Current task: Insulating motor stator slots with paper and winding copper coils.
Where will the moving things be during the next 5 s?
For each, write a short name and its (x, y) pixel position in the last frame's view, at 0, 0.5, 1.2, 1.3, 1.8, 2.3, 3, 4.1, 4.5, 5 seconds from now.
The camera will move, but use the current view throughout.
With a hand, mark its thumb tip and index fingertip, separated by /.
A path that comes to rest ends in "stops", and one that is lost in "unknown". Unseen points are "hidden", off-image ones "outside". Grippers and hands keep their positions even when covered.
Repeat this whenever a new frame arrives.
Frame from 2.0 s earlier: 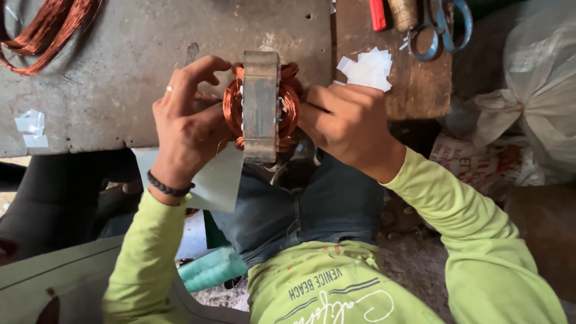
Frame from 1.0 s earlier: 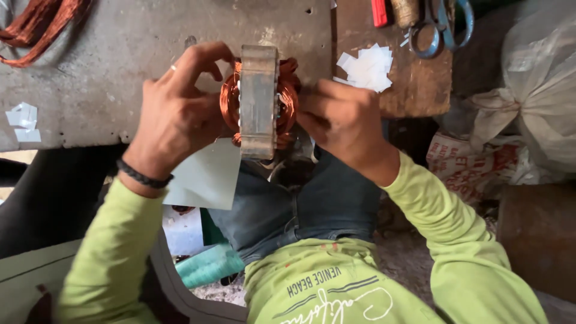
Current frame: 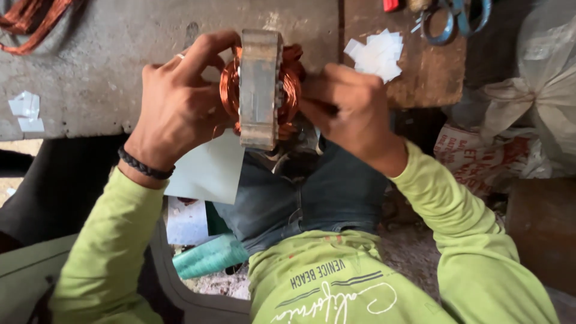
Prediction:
small white insulation paper strip: hidden hidden hidden hidden hidden hidden (368, 88) (289, 95) stops
left hand: (237, 100)/(234, 94) (243, 92)/(238, 93) (234, 95)/(242, 85) (234, 92)/(239, 91) (239, 95)/(245, 91) (238, 141)/(233, 126) (276, 137)/(263, 93) (270, 137)/(260, 88) (274, 137)/(257, 81) (273, 139)/(255, 96)
right hand: (300, 102)/(301, 89) (300, 99)/(297, 83) (299, 99)/(299, 87) (297, 99)/(299, 87) (309, 99)/(302, 88) (398, 100)/(417, 69) (359, 124)/(374, 91) (309, 111)/(309, 100) (299, 116)/(315, 110) (298, 109)/(298, 98)

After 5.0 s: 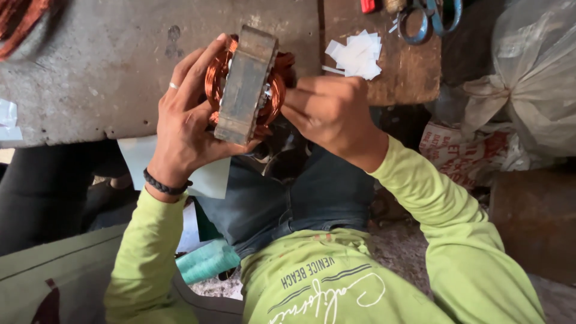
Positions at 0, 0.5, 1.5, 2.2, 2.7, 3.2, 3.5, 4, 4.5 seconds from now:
motor stator with copper coils: (246, 86) (249, 79) (244, 70) (256, 71) (254, 71) (253, 68) (252, 69) (265, 72) (281, 75)
left hand: (257, 137)/(238, 94) (257, 134)/(241, 88) (230, 108)/(194, 44) (238, 100)/(206, 39) (239, 101)/(208, 40) (237, 99)/(205, 44) (241, 95)/(211, 43) (296, 43)/outside (330, 71)/(272, 6)
right hand: (282, 106)/(281, 95) (285, 104)/(282, 89) (281, 100)/(289, 90) (282, 106)/(289, 95) (282, 107)/(289, 97) (281, 112)/(286, 101) (280, 106)/(285, 103) (290, 136)/(289, 112) (293, 168)/(277, 113)

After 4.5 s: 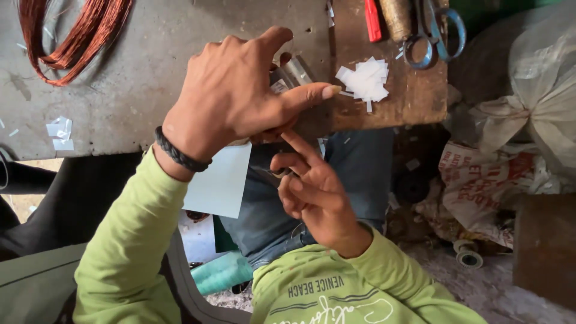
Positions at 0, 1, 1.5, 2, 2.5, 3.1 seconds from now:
motor stator with copper coils: (286, 97) (272, 90) (274, 90) (279, 90) (281, 88) (268, 96)
left hand: (328, 94)/(280, 39) (315, 83)/(278, 51) (311, 82)/(265, 68) (323, 84)/(266, 67) (323, 83)/(265, 74) (320, 82)/(265, 8)
right hand: (296, 182)/(285, 132) (261, 141)/(270, 131) (271, 129)/(267, 130) (291, 124)/(297, 127) (287, 122)/(293, 123) (370, 190)/(373, 192)

